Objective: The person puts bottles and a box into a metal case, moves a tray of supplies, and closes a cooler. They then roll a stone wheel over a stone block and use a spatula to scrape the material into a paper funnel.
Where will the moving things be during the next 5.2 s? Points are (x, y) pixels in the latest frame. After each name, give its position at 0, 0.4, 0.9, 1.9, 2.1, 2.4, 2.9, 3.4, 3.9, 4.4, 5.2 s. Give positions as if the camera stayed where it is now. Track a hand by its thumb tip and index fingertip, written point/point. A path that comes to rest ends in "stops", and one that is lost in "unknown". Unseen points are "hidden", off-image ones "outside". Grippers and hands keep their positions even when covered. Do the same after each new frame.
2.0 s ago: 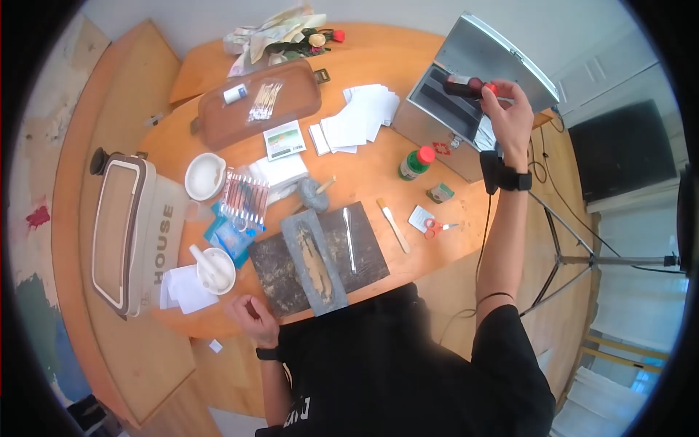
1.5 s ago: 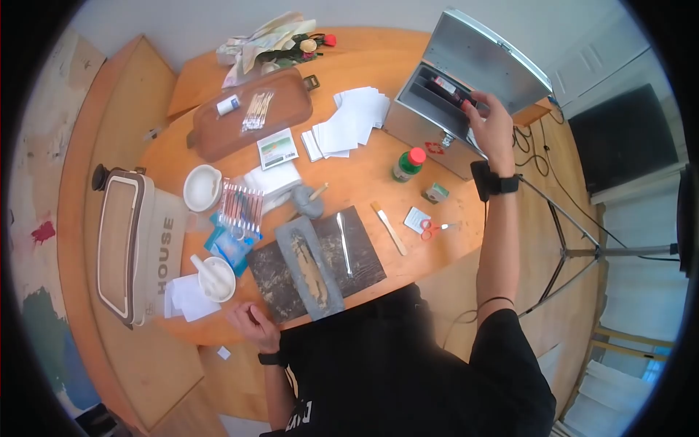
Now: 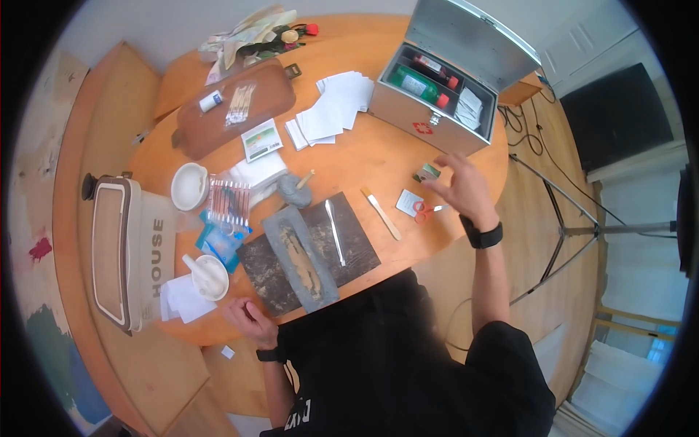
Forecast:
small green and white box: (428, 174) (461, 135) (476, 103) (476, 103) (476, 103) (476, 103) (476, 103) (476, 103) (476, 103) hidden hidden
small orange scissors: (426, 211) (426, 211) (426, 211) (426, 211) (426, 211) (426, 211) (491, 104) (473, 112) stops
wooden-handled brush: (381, 213) (381, 213) (381, 213) (381, 213) (381, 213) (381, 213) (381, 213) (381, 213) (448, 143) (431, 80) (453, 96)
right hand: (432, 181)/(439, 163) (472, 137)/(477, 136) (447, 167)/(447, 157) (485, 134)/(499, 123) (442, 206)/(443, 191) (442, 209)/(440, 205) (488, 120)/(493, 115) (390, 211)/(403, 200) (451, 162)/(454, 164) (451, 90)/(450, 88) (478, 119)/(476, 113)

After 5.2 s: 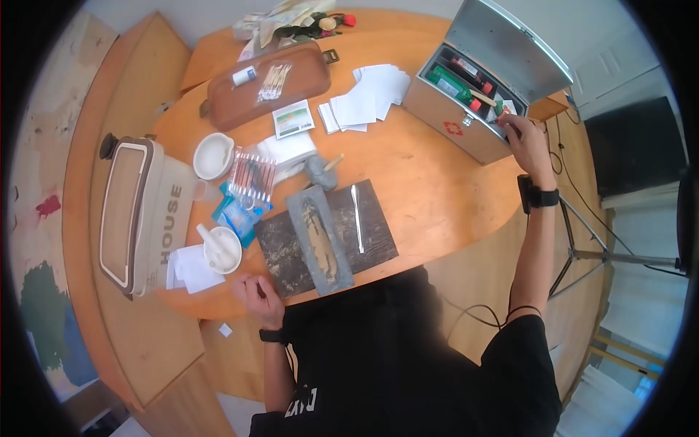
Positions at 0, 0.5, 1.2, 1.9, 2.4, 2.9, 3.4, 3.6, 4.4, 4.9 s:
clear pack of brown swabs: (252, 177) (252, 177) (252, 177) (231, 122) (281, 72) (273, 74) stops
white sachet with green picture: (293, 119) (293, 119) (293, 119) (293, 119) (293, 119) (293, 119) (305, 116) (303, 74) (294, 78) (294, 78)
white gauze pack: (291, 149) (291, 149) (291, 149) (291, 149) (291, 149) (291, 149) (291, 149) (289, 145) (245, 81) (241, 97)
clear bag of white cotton: (286, 172) (286, 172) (286, 172) (286, 172) (286, 172) (286, 172) (286, 172) (286, 172) (286, 172) (281, 158)
left hand: (260, 277)/(261, 281) (260, 278)/(260, 282) (249, 230)/(239, 228) (223, 131)/(217, 140) (279, 73)/(270, 75) (284, 105)/(261, 99) (285, 119)/(262, 110) (279, 149)/(257, 126) (247, 98)/(226, 81) (279, 179)/(268, 149)
right hand: (509, 126)/(507, 120) (365, 215)/(377, 209) (371, 228)/(380, 230) (400, 206)/(405, 209) (409, 194)/(415, 197) (346, 130)/(349, 116) (312, 110)/(313, 110) (314, 77)/(310, 80) (373, 152)/(373, 153) (342, 140)/(343, 139)

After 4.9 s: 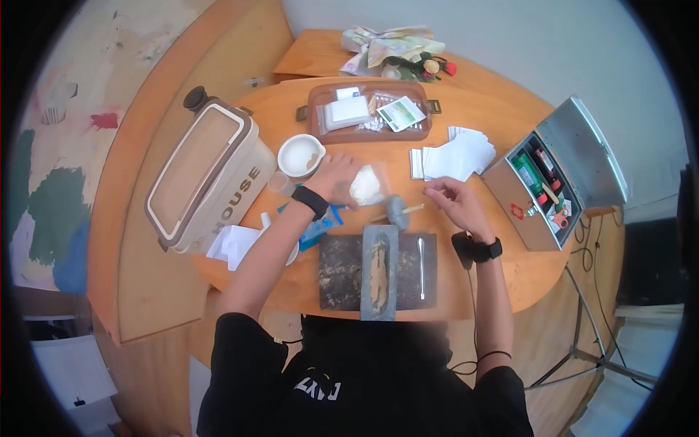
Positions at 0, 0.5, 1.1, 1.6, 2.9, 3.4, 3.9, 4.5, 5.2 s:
clear bag of white cotton: (366, 185) (360, 160) (402, 101) (394, 109) (394, 109) hidden hidden hidden hidden
blue zip bag: (322, 224) (322, 224) (317, 217) (326, 178) (406, 76) (394, 96) (402, 98) (388, 104) (388, 100)
teal and white packet: (325, 194) (325, 194) (325, 194) (325, 194) (329, 113) (349, 107) (373, 116) (356, 119) (356, 119)
left hand: (356, 202)/(356, 171) (348, 169)/(344, 146) (325, 223)/(323, 184) (334, 186)/(322, 169) (323, 115)/(318, 118) (342, 121)/(339, 104) (362, 123)/(371, 110) (358, 130)/(361, 110) (332, 120)/(346, 99)
right hand: (429, 193)/(428, 192) (380, 168)/(383, 162) (423, 97)/(421, 100) (342, 191)/(338, 173) (421, 78)/(418, 92) (404, 99)/(410, 100) (414, 97)/(420, 87) (398, 110)/(402, 86) (404, 114)/(412, 101)

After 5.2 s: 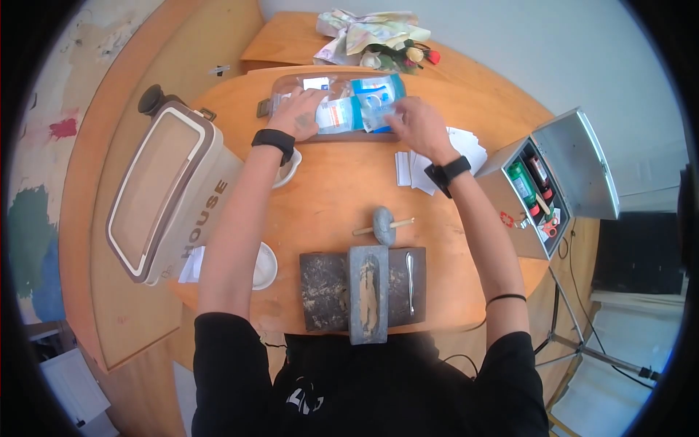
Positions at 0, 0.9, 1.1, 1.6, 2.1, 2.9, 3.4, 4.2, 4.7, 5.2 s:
white gauze pack: hidden (307, 92) (305, 105) (293, 104) stops
translucent brown tray: (335, 107) (335, 107) (335, 107) (337, 107) (343, 105) (302, 126) (286, 186) (164, 208) (154, 196) (164, 197)
beige cooler lid with white handle: (163, 189) (163, 189) (163, 189) (163, 189) (163, 189) (163, 189) (154, 179) (72, 238) (83, 254) (94, 242)
left hand: (308, 119)/(325, 95) (316, 101)/(290, 76) (306, 103)/(278, 91) (311, 121)/(277, 105) (321, 122)/(291, 100) (117, 249)/(131, 268) (116, 237)/(133, 245) (58, 309)/(58, 287) (73, 318)/(74, 298) (77, 310)/(79, 289)
right hand: (393, 115)/(402, 98) (369, 138)/(366, 116) (404, 104)/(417, 89) (402, 114)/(412, 112) (419, 110)/(426, 109) (430, 113)/(426, 106) (427, 151)/(418, 129) (233, 122)/(236, 101) (193, 120)/(195, 114) (197, 117)/(201, 116)

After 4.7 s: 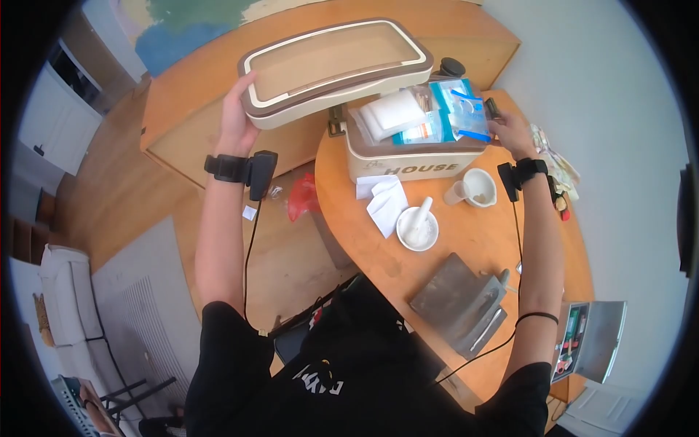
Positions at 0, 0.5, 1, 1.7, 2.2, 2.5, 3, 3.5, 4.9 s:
translucent brown tray: (416, 118) (417, 126) (417, 129) (418, 144) stops
beige cooler lid with white handle: (334, 66) (354, 76) (366, 83) (416, 94) (422, 96) (421, 100) (421, 103) (418, 103) (424, 109)
left hand: (251, 71)/(267, 67) (268, 75)/(285, 71) (287, 77)/(301, 75) (356, 68)/(364, 81) (385, 83)/(353, 102) (389, 92)/(349, 113) (389, 103)/(348, 102) (376, 76)/(347, 72) (372, 73)/(349, 78)
right hand: (487, 122)/(486, 118) (487, 122)/(486, 123) (489, 123)/(486, 123) (489, 108)/(484, 122) (491, 112)/(495, 114) (486, 116)/(490, 116) (485, 114)/(488, 110) (486, 113)/(489, 111) (502, 126)/(489, 131)

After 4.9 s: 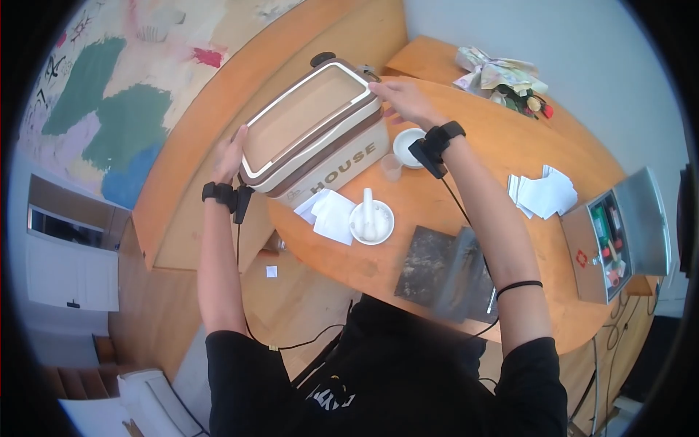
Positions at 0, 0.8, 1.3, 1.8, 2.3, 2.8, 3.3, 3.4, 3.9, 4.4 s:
grey stone wheel: (489, 223) (489, 223) (489, 223) (489, 223) (489, 223) (489, 223) (488, 225) (489, 222) (458, 198) (466, 204)
wooden axle stick: hidden hidden hidden (500, 227) (500, 227) (500, 227) (495, 226) (498, 222) (490, 207) (484, 204)
left hand: (246, 126)/(243, 137) (240, 149)/(244, 161) (229, 162)/(224, 166) (370, 265)/(366, 266) (388, 282)/(381, 284) (437, 297)/(436, 298) (430, 251)/(429, 250) (432, 240)/(432, 239) (442, 207)/(438, 196) (472, 228)/(460, 206)
right hand: (370, 84)/(372, 96) (358, 96)/(371, 100) (377, 104)/(399, 98) (532, 323)/(538, 300) (530, 333)/(534, 326) (517, 279)/(523, 277) (505, 220)/(505, 236) (518, 215)/(515, 234) (512, 210)/(509, 230) (498, 201)/(503, 210)

